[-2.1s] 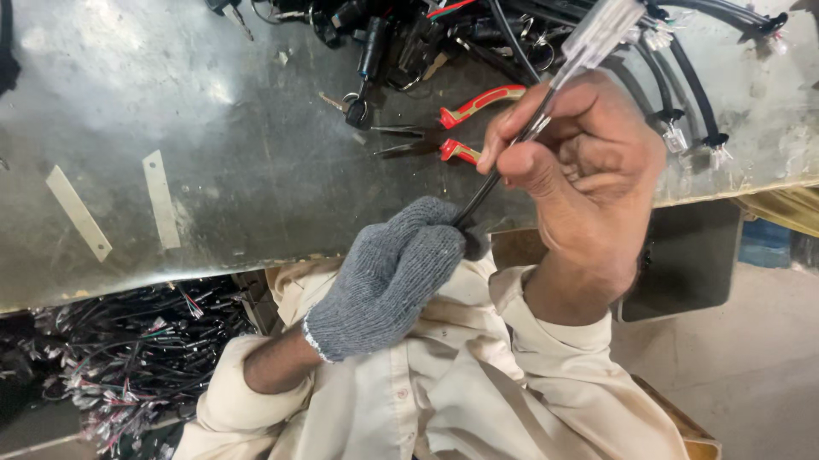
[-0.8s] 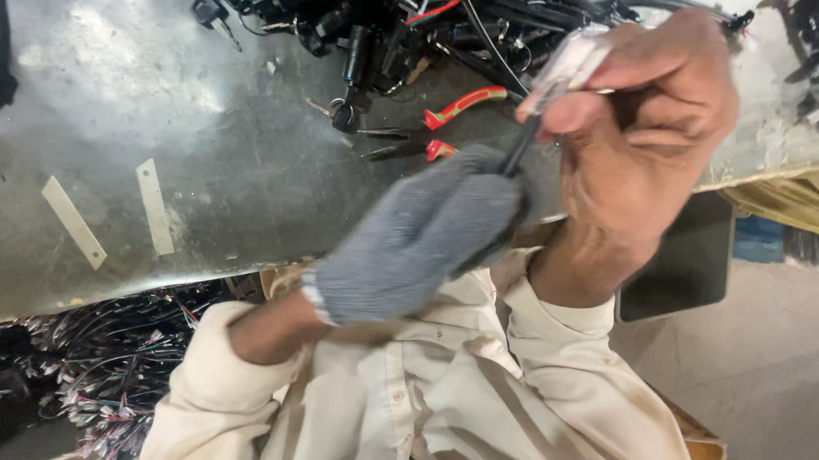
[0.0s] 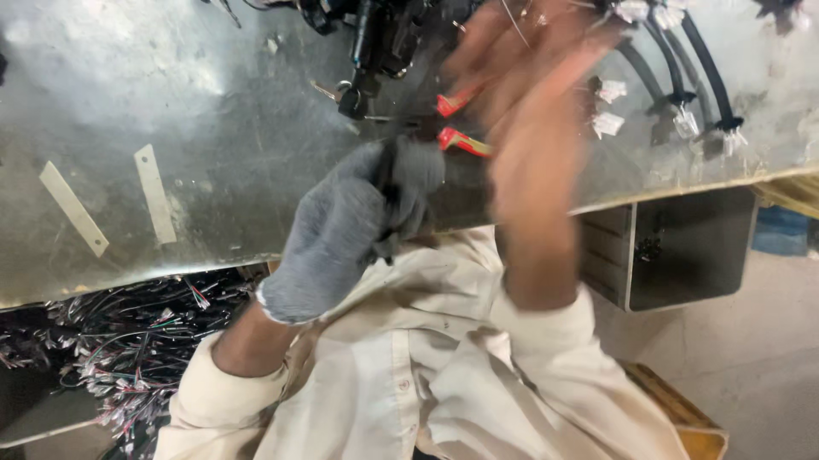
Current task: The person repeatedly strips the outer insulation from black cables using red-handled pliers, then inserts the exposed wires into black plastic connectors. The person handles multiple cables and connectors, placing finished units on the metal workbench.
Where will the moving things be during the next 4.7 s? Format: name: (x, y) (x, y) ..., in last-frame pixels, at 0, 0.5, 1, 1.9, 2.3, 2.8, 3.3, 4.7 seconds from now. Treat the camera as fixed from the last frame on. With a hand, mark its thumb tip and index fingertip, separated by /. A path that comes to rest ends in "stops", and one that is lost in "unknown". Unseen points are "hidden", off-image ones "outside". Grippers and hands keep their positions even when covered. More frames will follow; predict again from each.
red-handled long-nose pliers: (447, 124) (447, 124) (447, 124) (447, 124) (447, 124) (447, 124) (466, 136) (444, 206)
black key switch with cable: (394, 141) (315, 208) (276, 178) (361, 128) (325, 151) (379, 128) (427, 140) (467, 150)
left hand: (373, 201)/(405, 172) (391, 226)/(373, 170) (422, 216)/(398, 180) (432, 220)/(408, 148) (414, 252)/(415, 210) (411, 221)/(406, 162) (378, 204)/(385, 164) (415, 245)/(396, 184)
right hand: (529, 103)/(521, 21) (438, 210)/(438, 163) (435, 206)/(431, 168) (442, 211)/(419, 207) (424, 229)/(420, 204) (423, 219)/(429, 168) (452, 162)/(487, 112) (415, 200)/(436, 187)

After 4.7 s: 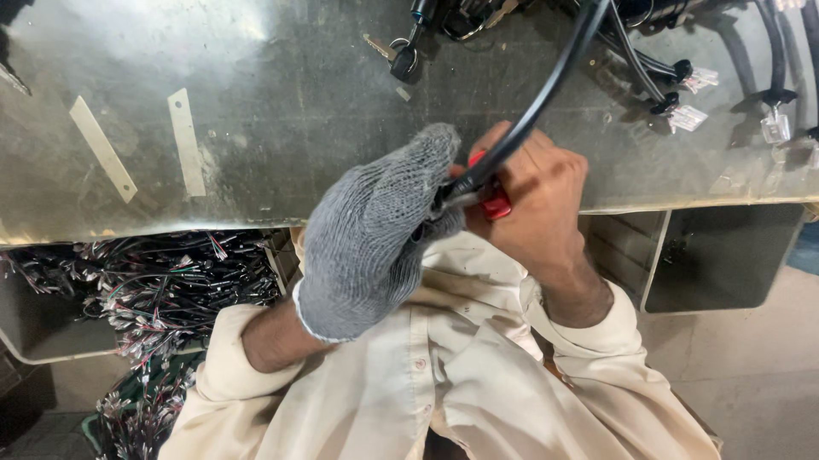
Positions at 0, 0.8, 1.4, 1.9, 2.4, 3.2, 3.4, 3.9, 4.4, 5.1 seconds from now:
red-handled long-nose pliers: (489, 189) (489, 150) (489, 118) (504, 108) stops
black key switch with cable: (522, 130) (538, 182) (241, 128) hidden hidden hidden hidden hidden hidden hidden
black key switch with cable: hidden hidden hidden hidden (482, 200) (401, 224) (570, 344) (457, 115) (324, 191) (275, 202)
left hand: (450, 226)/(440, 160) (457, 263)/(466, 156) (324, 129)/(284, 99) (433, 141)/(390, 21) (432, 187)/(459, 175) (451, 276)/(465, 248) (553, 374)/(558, 340) (412, 194)/(431, 166) (429, 208)/(397, 150) (397, 223)/(359, 162)
right hand: (452, 177)/(478, 167) (409, 174)/(451, 159) (450, 147)/(505, 96) (635, 37)/(644, 45) (565, 212)/(469, 193) (492, 296)/(490, 259) outside/(686, 419) (510, 165)/(535, 91) (463, 194)/(463, 137) (413, 218)/(422, 172)

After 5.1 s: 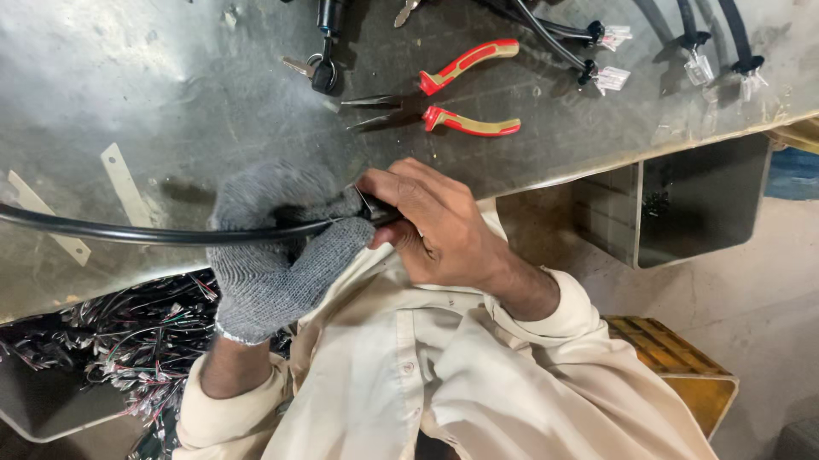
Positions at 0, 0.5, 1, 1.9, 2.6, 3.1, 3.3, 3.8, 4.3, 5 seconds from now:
red-handled long-nose pliers: (433, 102) (433, 102) (433, 102) (437, 103) (437, 177) (407, 181) (428, 186) (410, 189) (409, 155) (420, 158)
black key switch with cable: (230, 236) (251, 159) (262, 183) (299, 99) (436, 121) (441, 135) (441, 125) (427, 99) (293, 125) (283, 136)
left hand: (359, 233)/(307, 182) (374, 205)/(332, 161) (396, 249)/(402, 209) (321, 177)/(323, 143) (406, 230)/(405, 161) (407, 232)/(354, 160) (394, 226)/(360, 158) (354, 202)/(340, 151) (337, 192)/(243, 147) (336, 211)/(250, 169)
right hand: (376, 225)/(370, 179) (389, 191)/(373, 171) (418, 231)/(381, 198) (413, 146)/(453, 68) (384, 160)/(431, 147) (391, 179)/(403, 161) (393, 172)/(426, 158) (383, 200)/(405, 167) (401, 158)/(409, 127) (398, 155)/(415, 128)

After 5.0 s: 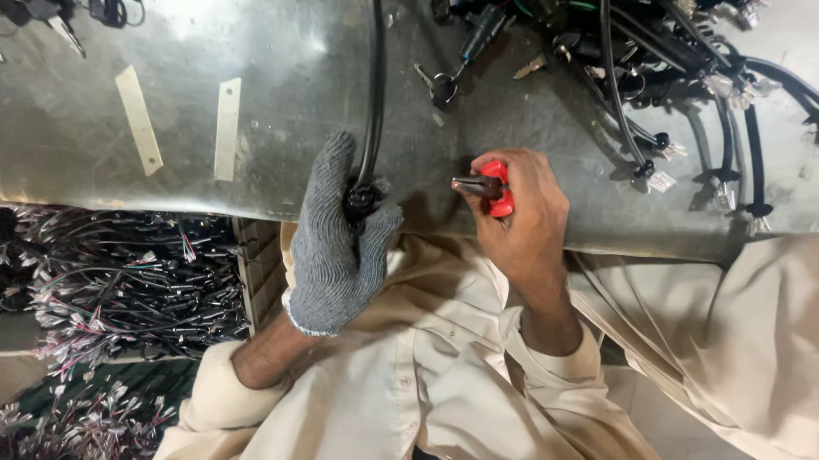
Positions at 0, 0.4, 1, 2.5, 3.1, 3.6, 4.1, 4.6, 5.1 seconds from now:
red-handled long-nose pliers: (494, 188) (506, 182) (494, 203) (496, 232) (506, 185) (496, 175) (496, 176) (523, 172) (523, 172)
black key switch with cable: (374, 128) (426, 141) (537, 137) (539, 205) (355, 167) hidden hidden hidden hidden
black key switch with cable: hidden hidden hidden hidden hidden hidden hidden (422, 153) (594, 274)
left hand: (389, 210)/(334, 145) (420, 226)/(364, 152) (433, 239)/(434, 160) (459, 272)/(476, 182) (385, 221)/(364, 117) (427, 63)/(412, 41) outside (444, 283)/(445, 236) (435, 298)/(444, 247)
right hand: (458, 181)/(483, 163) (465, 175)/(494, 165) (471, 208)/(479, 174) (439, 210)/(464, 189) (454, 172)/(504, 161) (450, 191)/(511, 148) (454, 195)/(511, 152) (594, 256)/(500, 161) (570, 337)/(537, 279)

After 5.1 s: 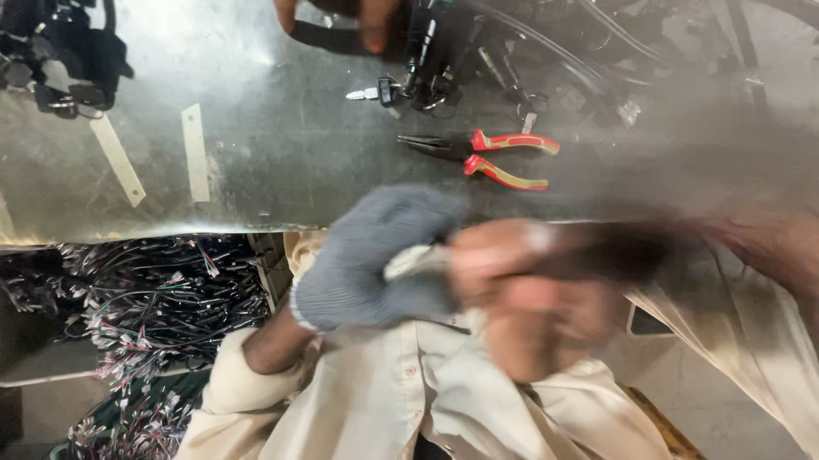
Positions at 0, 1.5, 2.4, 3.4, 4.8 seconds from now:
red-handled long-nose pliers: (479, 153) (479, 153) (479, 153) (479, 153) (494, 207)
black key switch with cable: (563, 249) (407, 125) (339, 157) (336, 253) (512, 159)
left hand: (423, 288)/(424, 237) (423, 175)/(426, 145) (421, 215)/(392, 148) (420, 293)/(431, 273) (418, 235)/(427, 199)
right hand: (512, 320)/(483, 264) (447, 198)/(450, 150) (433, 216)/(444, 172) (454, 285)/(406, 236) (468, 206)/(466, 179)

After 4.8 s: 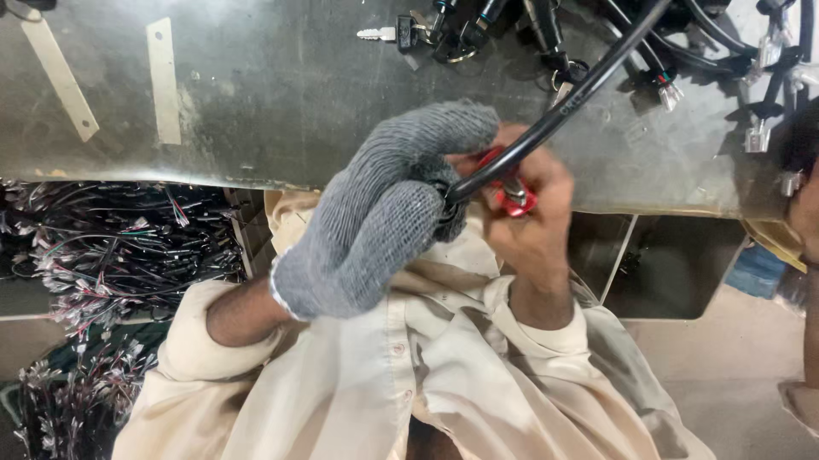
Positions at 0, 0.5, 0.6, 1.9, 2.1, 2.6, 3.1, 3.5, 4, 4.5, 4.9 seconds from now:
red-handled long-nose pliers: (507, 185) (482, 174) (483, 169) (472, 198) (474, 196) (478, 139) (491, 118) stops
black key switch with cable: (537, 134) (526, 161) (522, 154) (531, 113) (530, 123) (386, 141) hidden hidden hidden hidden hidden
black key switch with cable: hidden hidden hidden hidden hidden hidden hidden (477, 109) (518, 229) (270, 136) (587, 267)
left hand: (421, 209)/(435, 169) (418, 222)/(430, 136) (451, 248)/(449, 116) (404, 213)/(414, 140) (446, 221)/(441, 122) (394, 158)/(366, 60) (348, 46)/outside (479, 214)/(449, 163) (454, 232)/(447, 156) (428, 159)/(325, 6) (554, 328)/(538, 232)
right hand: (473, 180)/(476, 150) (435, 154)/(485, 139) (445, 155)/(475, 126) (441, 194)/(460, 159) (459, 184)/(467, 162) (434, 142)/(482, 108) outside (580, 103)/(545, 96) (453, 249)/(432, 208) (406, 197)/(431, 146) outside

